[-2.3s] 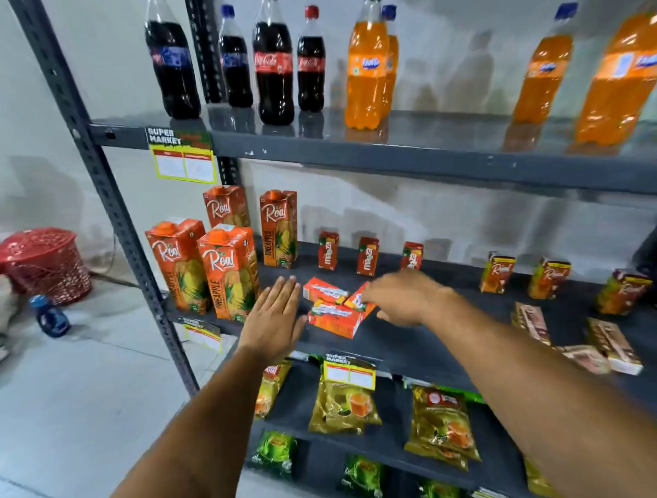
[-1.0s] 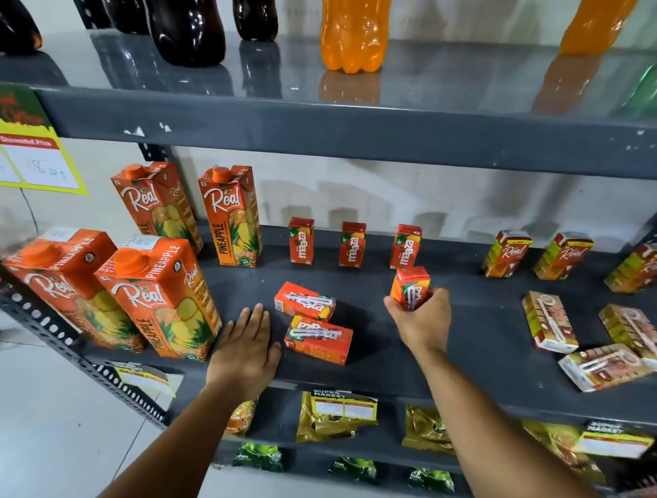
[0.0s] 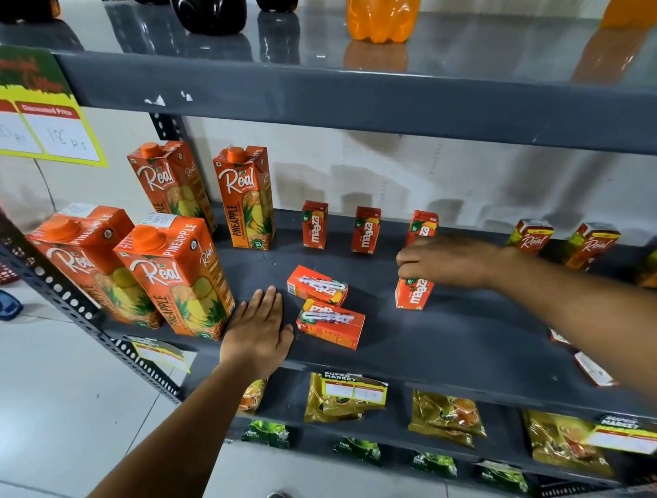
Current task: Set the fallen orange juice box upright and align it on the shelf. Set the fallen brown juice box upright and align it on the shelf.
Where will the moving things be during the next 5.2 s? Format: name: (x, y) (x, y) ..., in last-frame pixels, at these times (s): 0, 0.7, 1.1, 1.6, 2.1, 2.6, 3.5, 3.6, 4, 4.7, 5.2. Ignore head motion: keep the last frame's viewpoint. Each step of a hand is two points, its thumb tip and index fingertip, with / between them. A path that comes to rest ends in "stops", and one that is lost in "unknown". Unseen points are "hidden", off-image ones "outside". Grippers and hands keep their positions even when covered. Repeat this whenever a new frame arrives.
orange Maaza juice box: (331, 323) (343, 335) (369, 289) (369, 292) (369, 290) (372, 284) stops
left hand: (289, 322)/(277, 288) (288, 323)/(278, 289) (288, 323)/(277, 289) (288, 321)/(278, 288) (288, 322)/(277, 289) (288, 320)/(277, 288) (288, 321)/(278, 289) (287, 321)/(277, 289) (287, 321)/(277, 289) (308, 352)/(301, 319) (476, 354)/(457, 316)
right hand: (427, 276)/(407, 275) (346, 357)/(359, 327) (350, 300)/(382, 295) (346, 270)/(387, 262) (381, 265)/(360, 269) (319, 273)/(312, 247) (293, 268)/(301, 260) (303, 269)/(301, 262) (298, 268)/(321, 251) (444, 230)/(468, 220) (550, 313)/(589, 307)

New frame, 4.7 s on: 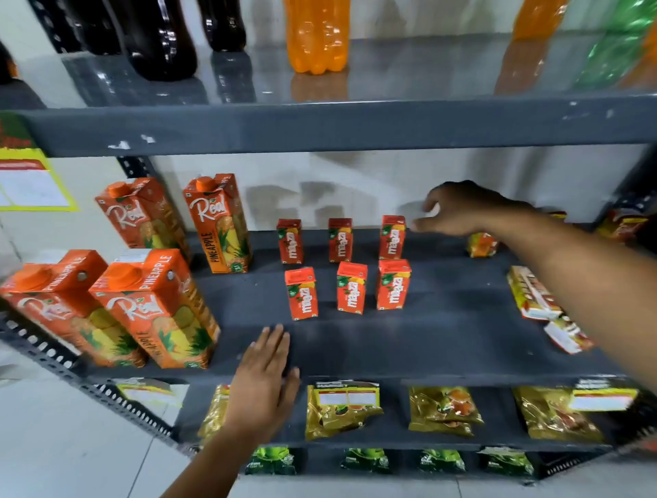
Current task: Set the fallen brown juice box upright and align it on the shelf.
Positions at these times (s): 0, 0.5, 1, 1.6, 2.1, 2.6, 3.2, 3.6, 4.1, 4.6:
small brown Real juice box: (533, 293) (533, 293) (521, 284) (525, 290) (522, 287) (529, 281) stops
small brown Real juice box: (568, 334) (568, 334) (568, 334) (568, 334) (568, 334) (578, 328) (580, 303) (565, 278) (574, 287) (567, 287)
left hand: (296, 365)/(285, 334) (453, 341)/(433, 308) (453, 341)/(434, 309) (453, 341)/(434, 308) (459, 343)/(433, 309) (469, 344)/(438, 309) (461, 343)/(433, 309) stops
right hand: (406, 230)/(427, 217) (513, 292)/(546, 281) (535, 282)/(512, 264) (525, 267)/(506, 265) (501, 279)/(525, 267) (632, 341)/(587, 305) (590, 326)/(592, 297) (549, 290)/(591, 279) (568, 262)/(591, 260) (597, 273)/(559, 268)

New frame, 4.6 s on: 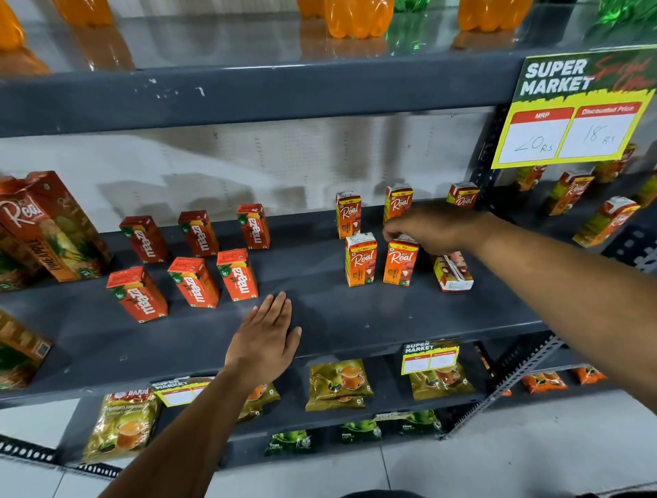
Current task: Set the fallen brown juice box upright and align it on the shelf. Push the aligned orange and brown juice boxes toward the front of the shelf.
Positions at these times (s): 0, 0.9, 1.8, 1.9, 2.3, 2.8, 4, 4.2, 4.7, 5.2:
small brown Real juice box: (360, 260) (360, 260) (360, 260) (360, 260) (360, 260) (360, 260) (374, 260) (373, 260) (373, 258) (391, 279)
small brown Real juice box: (400, 261) (401, 258) (401, 258) (401, 258) (401, 258) (401, 258) (401, 258) (401, 258) (400, 258) (420, 277)
small brown Real juice box: (453, 270) (447, 261) (459, 256) (458, 257) (453, 262) (456, 260) (430, 260) (430, 259) (427, 255) (449, 273)
left hand: (299, 327)/(287, 295) (298, 327)/(286, 296) (299, 328)/(287, 295) (299, 327)/(286, 296) (299, 328)/(287, 297) (316, 256)/(310, 261) (385, 295)/(361, 252) (386, 295)/(374, 262) (390, 284)/(383, 254) (413, 305)/(401, 275)
right hand: (422, 245)/(389, 243) (448, 285)/(464, 274) (473, 249)/(448, 233) (458, 250)/(460, 236) (437, 245)/(467, 247) (477, 212)/(467, 223) (422, 294)/(423, 264) (417, 290)/(416, 256) (412, 286)/(411, 253) (432, 307)/(425, 268)

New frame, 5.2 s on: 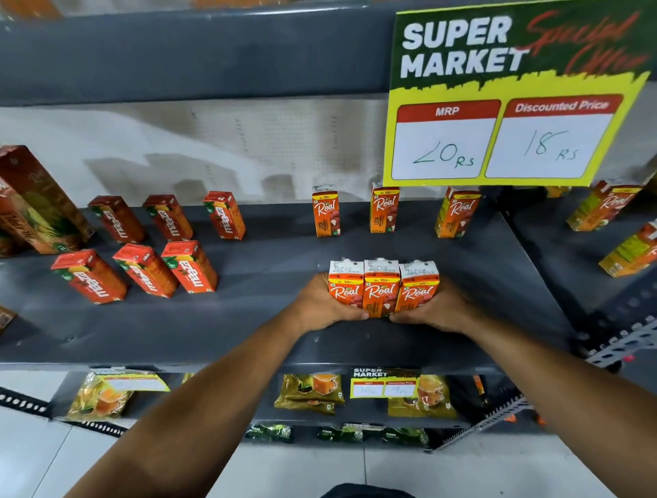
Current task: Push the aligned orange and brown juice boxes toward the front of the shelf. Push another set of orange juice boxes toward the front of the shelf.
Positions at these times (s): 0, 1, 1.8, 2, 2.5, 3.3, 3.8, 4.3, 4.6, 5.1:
orange Maaza juice box: (89, 276) (89, 276) (89, 276) (89, 276) (89, 276) (89, 276) (89, 276) (97, 273) (122, 266) (130, 268)
small brown Real juice box: (346, 286) (365, 314) (363, 315) (364, 315) (364, 314) (366, 319) stops
small brown Real juice box: (381, 287) (403, 314) (402, 317) (403, 317) (403, 318) (400, 320) (400, 320) (400, 320) hidden hidden
small brown Real juice box: (416, 286) (441, 313) (441, 318) (441, 317) (443, 319) (442, 317) (442, 317) hidden hidden hidden
left hand: (368, 318)/(362, 282) (387, 347)/(377, 309) (386, 351)/(375, 313) (389, 351)/(372, 310) (384, 351)/(369, 309) (282, 338)/(267, 280) (80, 310)/(27, 289) (109, 297)/(102, 268) (127, 291)/(132, 261) (133, 295)/(152, 268)
right hand: (390, 323)/(395, 276) (411, 354)/(413, 308) (411, 356)/(412, 311) (414, 356)/(413, 312) (420, 351)/(420, 316) (506, 323)/(485, 262) (327, 245)/(312, 214) (187, 291)/(203, 246) (174, 298)/(187, 268) (149, 300)/(175, 276)

